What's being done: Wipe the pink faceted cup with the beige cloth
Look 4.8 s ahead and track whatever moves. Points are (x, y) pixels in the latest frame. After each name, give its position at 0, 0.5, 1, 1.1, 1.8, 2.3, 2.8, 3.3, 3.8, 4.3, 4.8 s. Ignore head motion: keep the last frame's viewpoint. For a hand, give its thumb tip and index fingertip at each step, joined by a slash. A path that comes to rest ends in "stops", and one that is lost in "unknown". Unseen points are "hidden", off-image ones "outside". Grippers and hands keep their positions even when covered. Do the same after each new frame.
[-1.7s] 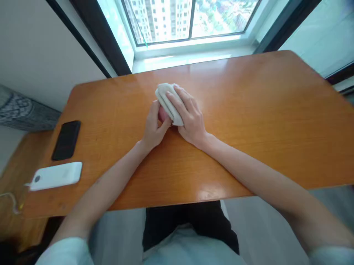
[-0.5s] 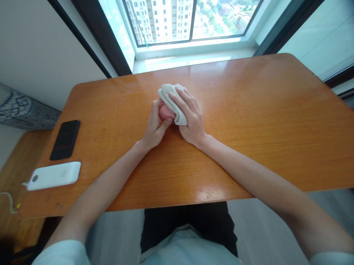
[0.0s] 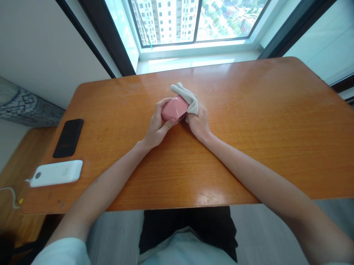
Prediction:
pink faceted cup: (174, 110) (172, 111) (168, 120) (171, 117) (170, 112) (171, 113) (172, 113) (173, 111) (166, 118) (169, 114) (173, 111)
beige cloth: (186, 97) (183, 99) (174, 105) (176, 104) (178, 100) (170, 109) (180, 101) (182, 99) (170, 105) (169, 108) (184, 99)
left hand: (176, 121)/(171, 100) (176, 122)/(172, 101) (181, 126)/(172, 107) (181, 123)/(172, 104) (180, 119)/(170, 101) (177, 120)/(167, 109) (180, 121)/(170, 100) (178, 119)/(168, 103) (177, 119)/(167, 108) (178, 122)/(171, 115) (180, 120)/(169, 103)
right hand: (186, 105)/(179, 86) (183, 108)/(179, 88) (176, 118)/(168, 100) (181, 112)/(174, 94) (181, 111)/(176, 92) (174, 122)/(164, 104) (183, 111)/(181, 91) (181, 108)/(178, 91) (176, 116)/(170, 97) (173, 123)/(161, 108) (183, 109)/(180, 91)

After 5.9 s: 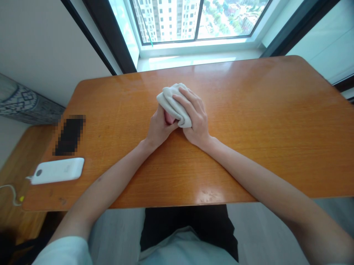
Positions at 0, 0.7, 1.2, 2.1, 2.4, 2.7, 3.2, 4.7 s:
pink faceted cup: (170, 118) (170, 115) (171, 113) (174, 111) (174, 111) (173, 111) (170, 114) hidden
beige cloth: (175, 104) (172, 106) (179, 100) (186, 97) (171, 108) (185, 97) (179, 99) (169, 106)
left hand: (183, 120)/(172, 106) (178, 122)/(173, 111) (181, 119)/(169, 106) (181, 117)/(171, 102) (178, 119)/(172, 114) (180, 117)/(170, 102) (179, 116)/(170, 106) (178, 119)/(169, 115)
right hand: (179, 115)/(173, 97) (176, 118)/(167, 104) (182, 113)/(178, 93) (186, 106)/(182, 89) (174, 121)/(163, 108) (185, 107)/(181, 89) (183, 108)/(179, 91) (176, 119)/(167, 101)

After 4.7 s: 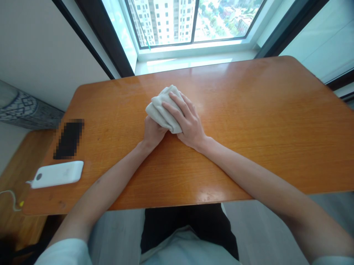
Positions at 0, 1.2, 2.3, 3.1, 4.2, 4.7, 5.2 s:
pink faceted cup: hidden hidden (172, 109) (170, 111) (171, 109) (165, 119) (166, 118)
beige cloth: (165, 108) (163, 111) (199, 95) (183, 101) (186, 100) (170, 104) (173, 104)
right hand: (172, 120)/(163, 104) (170, 123)/(159, 106) (196, 99)/(195, 96) (182, 105)/(175, 96) (186, 101)/(179, 95) (174, 115)/(168, 99) (175, 115)/(168, 100)

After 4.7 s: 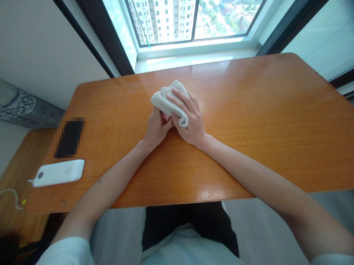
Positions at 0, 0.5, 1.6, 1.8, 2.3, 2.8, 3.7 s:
pink faceted cup: (165, 117) (166, 116) (171, 112) (173, 108) stops
beige cloth: (171, 102) (173, 102) (180, 98) (186, 97) (188, 96) (187, 97) (190, 96)
left hand: (178, 117)/(167, 106) (176, 117)/(170, 105) (179, 118)/(171, 102) (179, 118)/(171, 99) (180, 119)/(171, 98) stops
right hand: (175, 114)/(168, 97) (176, 113)/(169, 98) (183, 106)/(176, 94) (185, 104)/(179, 93) (187, 103)/(181, 92) (185, 105)/(179, 91) (189, 103)/(183, 86)

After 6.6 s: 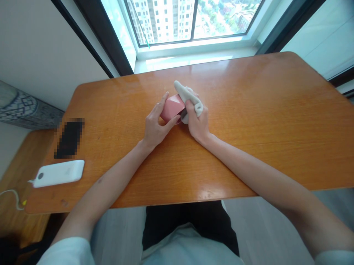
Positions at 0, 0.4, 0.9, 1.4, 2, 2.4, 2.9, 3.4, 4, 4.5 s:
pink faceted cup: (173, 107) (173, 106) (174, 106) (172, 107) (170, 107) (173, 105) (169, 114) (168, 116) (175, 107) (175, 108)
beige cloth: (189, 98) (191, 99) (191, 99) (187, 97) (184, 98) (182, 100) (179, 102) (177, 102) (192, 97) (190, 97)
left hand: (181, 119)/(170, 96) (181, 119)/(169, 95) (181, 119)/(170, 96) (181, 118)/(170, 96) (180, 117)/(170, 97) (178, 118)/(168, 96) (182, 122)/(173, 111) (182, 122)/(171, 112) (184, 123)/(172, 104) (183, 122)/(171, 101)
right hand: (187, 104)/(180, 88) (191, 98)/(183, 89) (191, 97)/(183, 93) (188, 99)/(180, 90) (183, 105)/(176, 92) unknown

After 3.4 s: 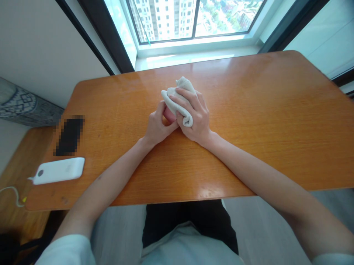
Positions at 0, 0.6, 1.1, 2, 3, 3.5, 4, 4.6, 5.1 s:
pink faceted cup: (169, 114) (177, 105) (176, 106) hidden (175, 105) (176, 102) (176, 103) hidden hidden
beige cloth: (179, 99) (194, 95) (192, 95) (171, 109) (190, 94) (192, 97) (193, 96) (171, 107) (172, 104)
left hand: (184, 120)/(173, 110) (185, 121)/(173, 102) (184, 121)/(172, 99) (175, 120)/(170, 123) (183, 118)/(173, 99) (184, 118)/(172, 98) (184, 118)/(172, 98) (177, 114)/(168, 118) (177, 116)/(168, 117)
right hand: (178, 114)/(169, 97) (194, 96)/(184, 91) (190, 102)/(184, 86) (169, 125)/(159, 110) (191, 96)/(186, 87) (194, 93)/(189, 100) (195, 95)/(185, 91) (167, 124)/(157, 108) (169, 121)/(161, 105)

